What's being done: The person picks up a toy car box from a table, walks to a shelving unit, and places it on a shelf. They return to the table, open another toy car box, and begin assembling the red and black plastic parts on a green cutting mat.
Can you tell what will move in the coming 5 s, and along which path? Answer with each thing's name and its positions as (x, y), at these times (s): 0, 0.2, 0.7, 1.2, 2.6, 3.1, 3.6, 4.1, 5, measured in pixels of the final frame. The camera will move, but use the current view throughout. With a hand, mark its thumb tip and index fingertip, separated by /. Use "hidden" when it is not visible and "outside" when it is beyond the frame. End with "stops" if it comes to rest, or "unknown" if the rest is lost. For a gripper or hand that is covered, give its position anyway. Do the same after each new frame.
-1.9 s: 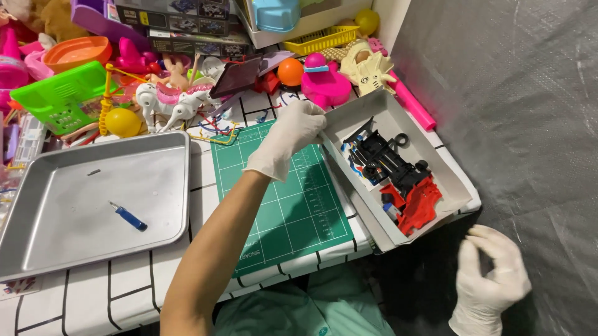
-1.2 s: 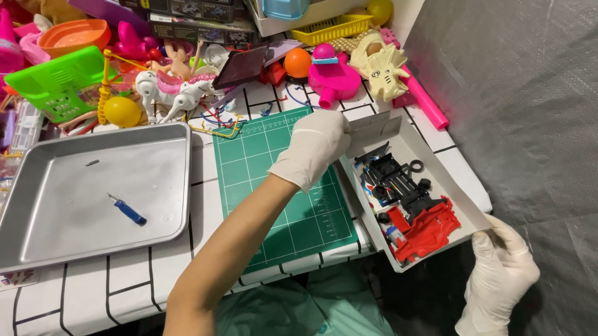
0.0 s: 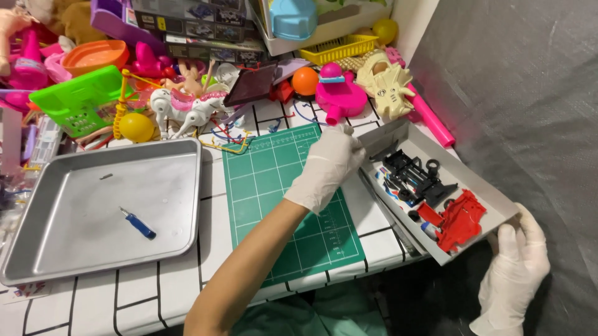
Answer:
grey cardboard box base: (433, 189) (435, 195) (436, 196) (436, 198) (433, 197) (419, 193) stops
left hand: (363, 153)/(359, 151) (355, 146)/(358, 143) (359, 128)/(369, 130) (354, 124)/(362, 123) (351, 117)/(360, 121) (347, 130)/(346, 126) (269, 170)/(273, 158) (256, 182)/(258, 168) (258, 184)/(262, 172)
right hand: (501, 222)/(515, 205) (510, 229)/(526, 210) (507, 230)/(521, 211) (506, 231)/(518, 211) (508, 230)/(517, 212) (524, 240)/(546, 228) (427, 206)/(426, 170) (433, 207)/(427, 171) (460, 178)/(459, 175)

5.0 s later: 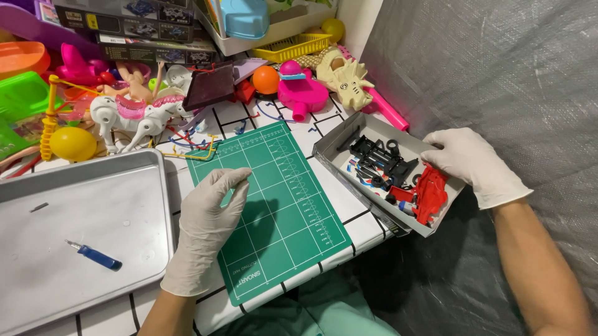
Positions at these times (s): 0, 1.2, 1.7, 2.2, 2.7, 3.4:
grey cardboard box base: (392, 173) (169, 139) (64, 170) (14, 204) outside outside
black toy car chassis: (383, 159) (139, 147) (40, 182) (52, 258) stops
red toy car body shell: (430, 193) (217, 169) (132, 190) (104, 212) (135, 249) (135, 249)
colourful sticker sheet: (360, 171) (125, 166) (74, 187) (15, 213) (37, 243) (37, 243)
black rubber tire: (392, 144) (151, 120) (52, 154) hidden hidden (149, 212)
left hand: (243, 184)/(247, 171) (109, 250)/(92, 245) (44, 279)/(32, 266) (30, 276)/(18, 271) (23, 271)/(15, 271) (15, 270)/(4, 257)
right hand: (425, 154)/(423, 152) (195, 114)/(187, 84) (89, 142)/(55, 133) (44, 181)/(3, 185) (16, 177)/outside (49, 149)/outside

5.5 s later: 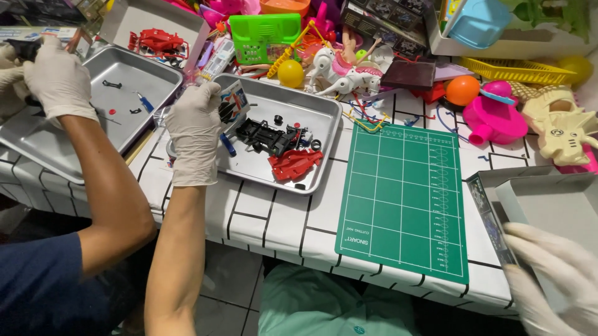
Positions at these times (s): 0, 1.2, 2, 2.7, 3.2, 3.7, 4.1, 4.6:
grey cardboard box base: (556, 229) (542, 233) stops
black toy car chassis: (266, 137) (276, 140) (382, 152) (381, 187) (369, 188) stops
colourful sticker sheet: (233, 103) hidden (213, 133) stops
black wheel on metal axle: (278, 119) (278, 119) (278, 119) (278, 119) (278, 119) (278, 119) (282, 122) (306, 131)
left hand: (214, 95)/(218, 89) (255, 143)/(269, 124) (360, 182)/(372, 122) (349, 206)/(357, 197) (345, 205)/(354, 202) (284, 163)/(289, 152) (275, 129)/(287, 116) (268, 111)/(278, 107)
right hand: (484, 258)/(485, 230) (388, 162)/(382, 158) (405, 158)/(408, 131) (396, 163)/(387, 145) (381, 163)/(377, 151) (400, 155)/(397, 141) stops

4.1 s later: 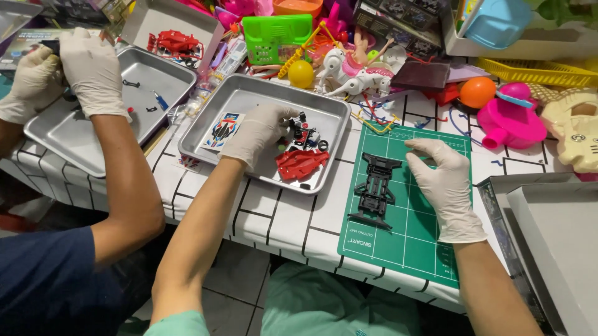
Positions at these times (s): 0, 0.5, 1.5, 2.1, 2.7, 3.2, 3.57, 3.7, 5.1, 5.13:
black rubber tire: (322, 146) (322, 146) (322, 146) (322, 146) (322, 146) (322, 146) (322, 146) (322, 146) (408, 150) (408, 150)
black wheel on metal axle: (292, 122) (314, 131) (384, 158) (375, 173) (400, 159) (399, 161) (400, 161) (399, 161) (417, 156) (416, 156)
left hand: (285, 128)/(296, 116) (278, 111)/(288, 108) (371, 151)/(375, 152) (367, 173)/(365, 167) (289, 143)/(294, 133) (297, 140)/(305, 132) (287, 120)/(291, 112) (292, 126)/(296, 116) (411, 159)/(409, 133) (410, 161)/(408, 135)
right hand: (410, 156)/(408, 142) (409, 156)/(406, 143) (380, 168)/(383, 149) (383, 175)/(380, 168) (407, 156)/(399, 147) (406, 157)/(398, 149) (405, 156)/(400, 153) (403, 157)/(400, 154) (417, 156)/(425, 151) (414, 157)/(423, 151)

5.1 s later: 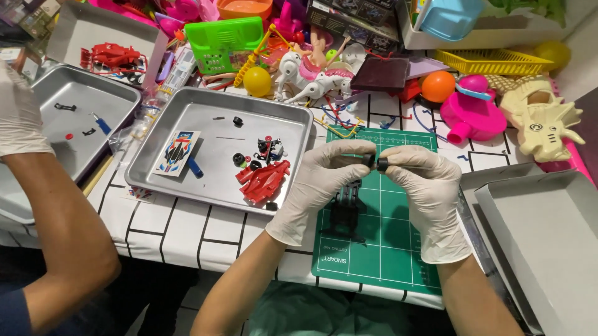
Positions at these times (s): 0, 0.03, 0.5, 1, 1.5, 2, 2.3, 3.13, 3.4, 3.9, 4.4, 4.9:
black rubber tire: (370, 161) (370, 162) (370, 170) (365, 172) (360, 164) (364, 166) (362, 166) (361, 163) (362, 164) (364, 166) (366, 173) (370, 170)
black wheel on metal axle: (382, 164) (380, 164) (375, 170) (371, 172) (365, 164) (366, 167) (364, 167) (362, 164) (364, 165) (366, 166) (368, 174) (373, 171)
left hand: (375, 170)/(371, 142) (374, 172)/(370, 144) (372, 181)/(365, 153) (372, 178)/(361, 156) (366, 169)/(360, 149) (359, 167)/(360, 152) (358, 169)/(359, 155) (362, 167)/(361, 153) (367, 165)/(366, 146) (361, 169)/(369, 149) (365, 177)/(370, 160) (356, 167)/(362, 151)
right hand: (381, 166)/(389, 160) (379, 166)/(387, 160) (374, 173)/(383, 167) (367, 172)/(377, 168) (368, 171)/(374, 163) (367, 170)/(363, 172) (365, 170)/(361, 171) (365, 167)/(361, 171) (367, 168)/(364, 172) (367, 171)/(366, 176) (373, 175)/(369, 173) (373, 174)/(370, 172)

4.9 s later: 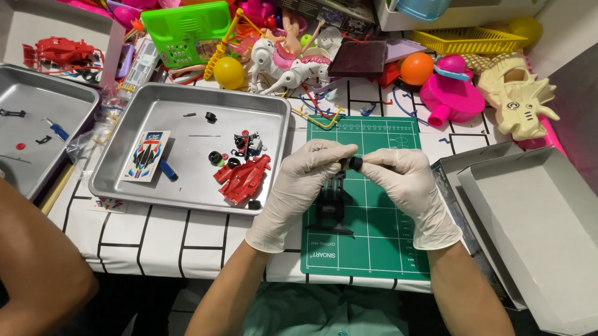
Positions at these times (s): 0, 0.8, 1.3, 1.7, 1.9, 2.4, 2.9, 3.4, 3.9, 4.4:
black rubber tire: (355, 163) (349, 163) (353, 159) (353, 162) (351, 163) (350, 164) (350, 167) (347, 181) (347, 180) (348, 173)
black wheel on metal axle: (358, 163) (352, 164) (356, 159) (355, 162) (354, 163) (351, 164) (351, 167) (348, 181) (349, 180) (350, 173)
left hand: (340, 162)/(346, 144) (351, 165)/(345, 149) (354, 163)/(348, 145) (352, 164)/(348, 155) (348, 163)/(346, 155) (348, 168)/(346, 157) (349, 166)/(347, 150) (350, 175)/(347, 164) (351, 168)/(352, 165) (350, 173)/(348, 157)
right hand: (358, 166)/(355, 165) (356, 165)/(350, 167) (359, 161)/(355, 161) (356, 167)/(353, 167) (354, 167)/(350, 166) (353, 168)/(348, 167) (354, 168)/(349, 168) (352, 176)/(347, 176) (352, 176)/(347, 178) (353, 170)/(349, 174)

